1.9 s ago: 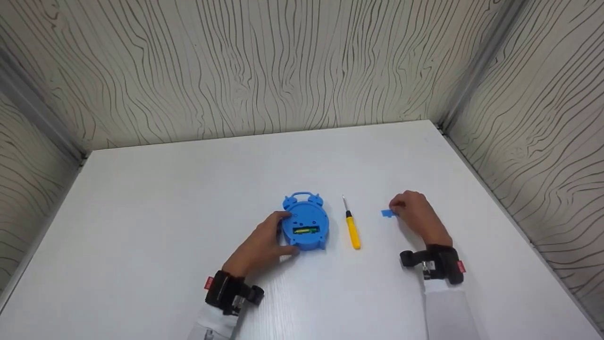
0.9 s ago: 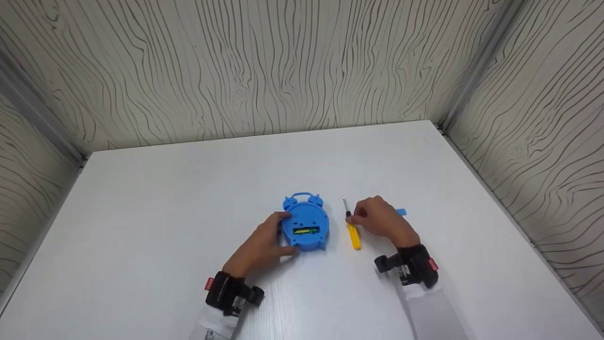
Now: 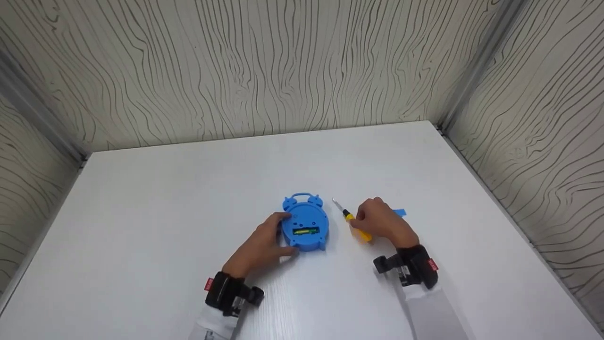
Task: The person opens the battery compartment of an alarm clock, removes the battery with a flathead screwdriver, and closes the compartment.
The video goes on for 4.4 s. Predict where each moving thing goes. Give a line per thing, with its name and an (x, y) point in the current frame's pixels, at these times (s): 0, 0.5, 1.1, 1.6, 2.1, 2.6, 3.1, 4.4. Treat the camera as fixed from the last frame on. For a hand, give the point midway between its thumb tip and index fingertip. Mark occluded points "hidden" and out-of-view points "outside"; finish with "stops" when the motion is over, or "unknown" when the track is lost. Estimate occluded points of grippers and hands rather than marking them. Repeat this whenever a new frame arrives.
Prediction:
yellow-handled screwdriver: (352, 220) (358, 202) (350, 197) (343, 199) (334, 206) (328, 210) stops
right hand: (361, 231) (367, 215) (360, 204) (351, 203) (341, 207) (332, 211) (322, 211) (328, 210)

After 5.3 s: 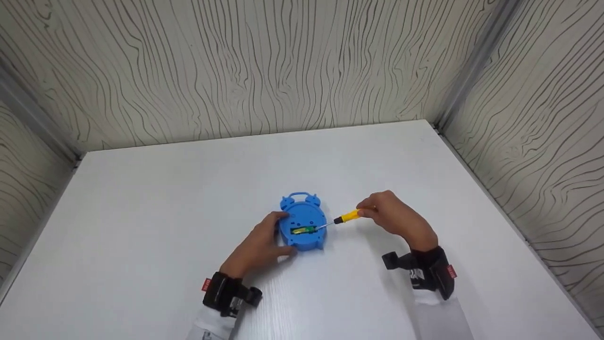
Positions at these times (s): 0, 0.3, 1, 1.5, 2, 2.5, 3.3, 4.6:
yellow-handled screwdriver: (346, 217) (347, 218) (350, 211) (353, 204) (358, 209) (357, 215) stops
right hand: (365, 220) (365, 224) (368, 222) (370, 225) (371, 229) (367, 229) (369, 218) (365, 194)

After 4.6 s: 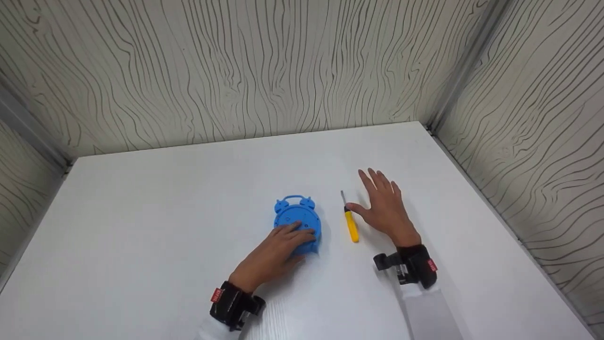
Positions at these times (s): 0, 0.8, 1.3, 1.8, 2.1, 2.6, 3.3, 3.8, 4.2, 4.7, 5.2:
green battery: hidden hidden hidden hidden hidden hidden (237, 218) (213, 222) (214, 223) (209, 226) (209, 227)
left hand: (318, 255) (316, 253) (315, 252) (308, 249) (305, 247) (294, 238) (246, 227) (222, 230) (221, 232) (211, 236) (211, 236)

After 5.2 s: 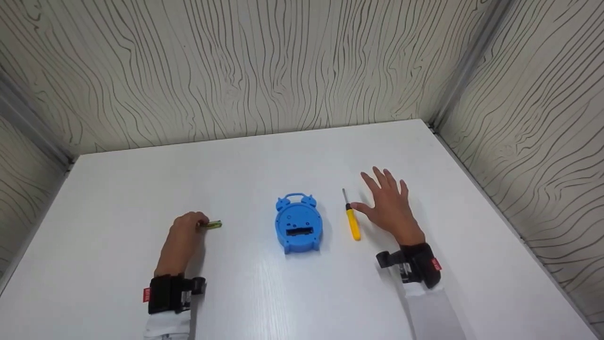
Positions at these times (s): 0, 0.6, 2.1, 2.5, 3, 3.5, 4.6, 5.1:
blue battery cover: hidden hidden hidden hidden (387, 211) (385, 211) (383, 210) (358, 202)
left hand: (212, 234) (216, 232) (298, 239) stops
right hand: (365, 197) (365, 197) (371, 201) (380, 210) (393, 218) (393, 218) (392, 214) (367, 207)

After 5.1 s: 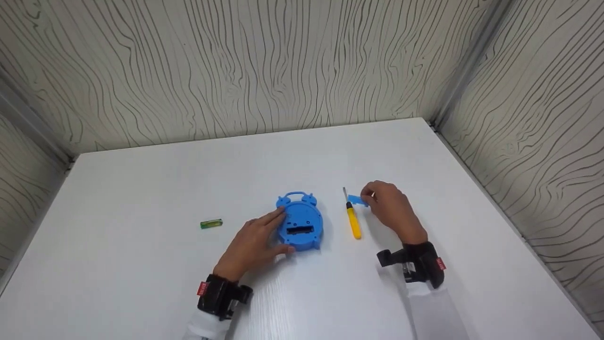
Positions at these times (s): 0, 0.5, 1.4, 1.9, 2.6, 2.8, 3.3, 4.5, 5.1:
blue battery cover: (359, 200) (323, 204) (301, 222) (301, 229) stops
right hand: (368, 206) (334, 209) (310, 225) (309, 231) (309, 233) (310, 233) (310, 236) (304, 239) (305, 243)

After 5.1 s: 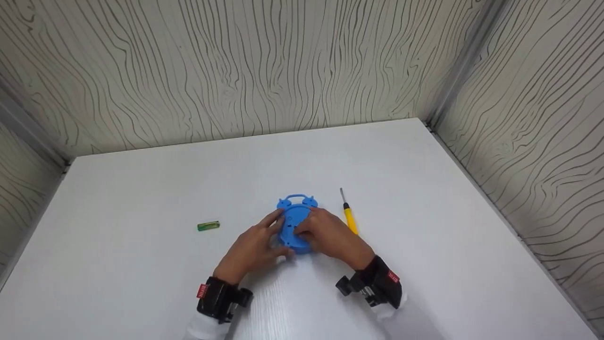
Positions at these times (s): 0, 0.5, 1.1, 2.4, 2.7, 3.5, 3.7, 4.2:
blue alarm clock: (299, 227) (299, 227) (300, 226) (294, 215) (291, 216) (289, 220) (288, 220) (294, 218)
blue battery cover: (299, 232) (300, 232) (300, 232) (293, 220) (287, 225) hidden hidden hidden
right hand: (302, 244) (309, 235) (317, 234) (310, 219) (307, 221) (301, 228) (301, 229) (309, 227)

